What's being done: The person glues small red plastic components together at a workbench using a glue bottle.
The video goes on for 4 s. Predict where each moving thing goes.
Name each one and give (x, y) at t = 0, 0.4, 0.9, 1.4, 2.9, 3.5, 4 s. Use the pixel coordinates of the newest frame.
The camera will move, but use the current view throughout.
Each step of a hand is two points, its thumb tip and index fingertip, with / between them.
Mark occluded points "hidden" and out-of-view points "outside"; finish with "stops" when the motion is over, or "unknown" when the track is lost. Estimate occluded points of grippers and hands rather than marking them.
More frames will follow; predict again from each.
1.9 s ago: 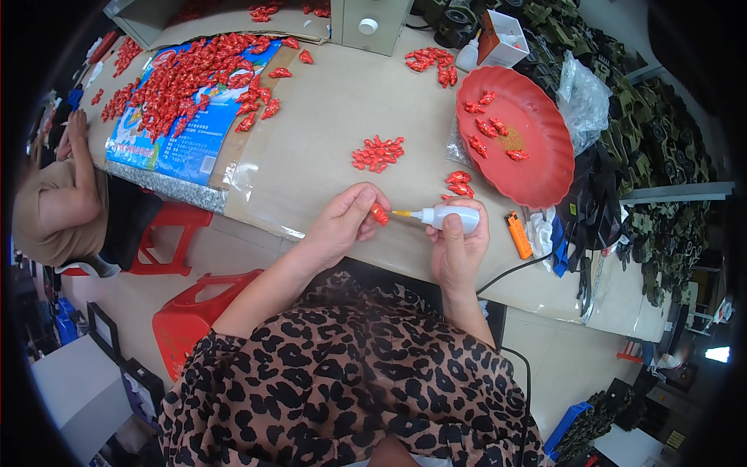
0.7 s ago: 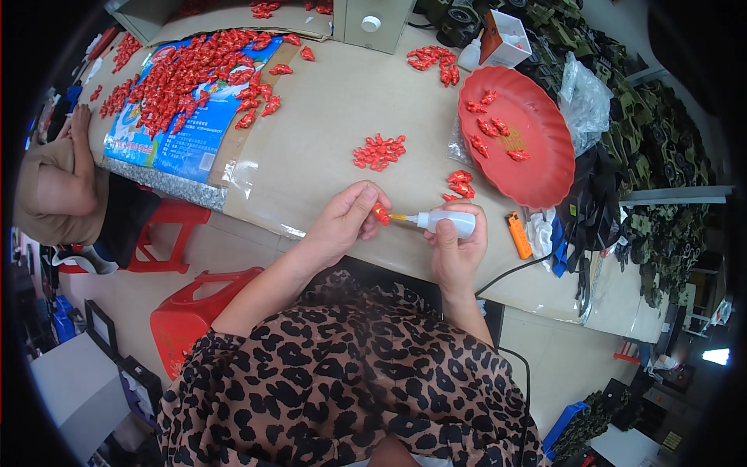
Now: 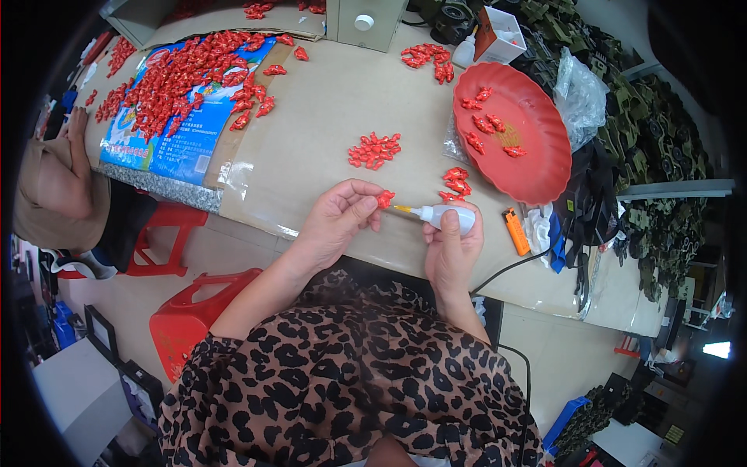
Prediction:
white glue bottle with yellow nozzle: (444, 216) (442, 216) (443, 212) (421, 191) (449, 213) (441, 225) (439, 224)
red and gold plastic ornament body: (384, 200) (385, 200) (381, 196) (345, 192) (393, 210) (398, 218) (396, 219)
small red plastic piece: hidden hidden hidden hidden (419, 207) (410, 218) (406, 220)
left hand: (373, 199)/(382, 194) (372, 200)/(381, 194) (366, 198)/(373, 192) (329, 193)/(338, 188) (380, 210)/(395, 207) (382, 213)/(399, 211) (382, 212)/(400, 213)
right hand: (451, 213)/(455, 206) (449, 211)/(451, 204) (450, 217)/(449, 197) (422, 184)/(418, 170) (432, 207)/(431, 209) (418, 219)/(418, 220) (415, 219)/(414, 220)

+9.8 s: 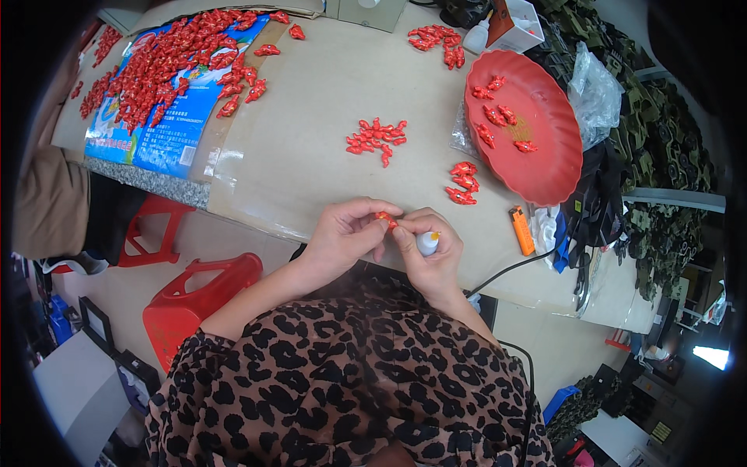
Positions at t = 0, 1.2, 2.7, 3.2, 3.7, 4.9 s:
white glue bottle with yellow nozzle: (427, 243) (425, 249) (432, 233) (440, 229) (444, 229) (434, 231)
red and gold plastic ornament body: (384, 218) (382, 222) (388, 215) (396, 214) (400, 215) (388, 213)
small red plastic piece: (392, 225) (390, 230) (397, 218) (404, 221) (407, 219) (395, 223)
left hand: (386, 223)/(401, 215) (385, 226)/(400, 219) (392, 226)/(405, 207) (389, 214)/(404, 200) (388, 209)/(395, 211) (392, 220)/(405, 209)
right hand: (396, 232)/(402, 231) (396, 237)/(401, 234) (402, 223)/(404, 225) (410, 220)/(409, 220) (416, 219)/(416, 219) (404, 222)/(406, 223)

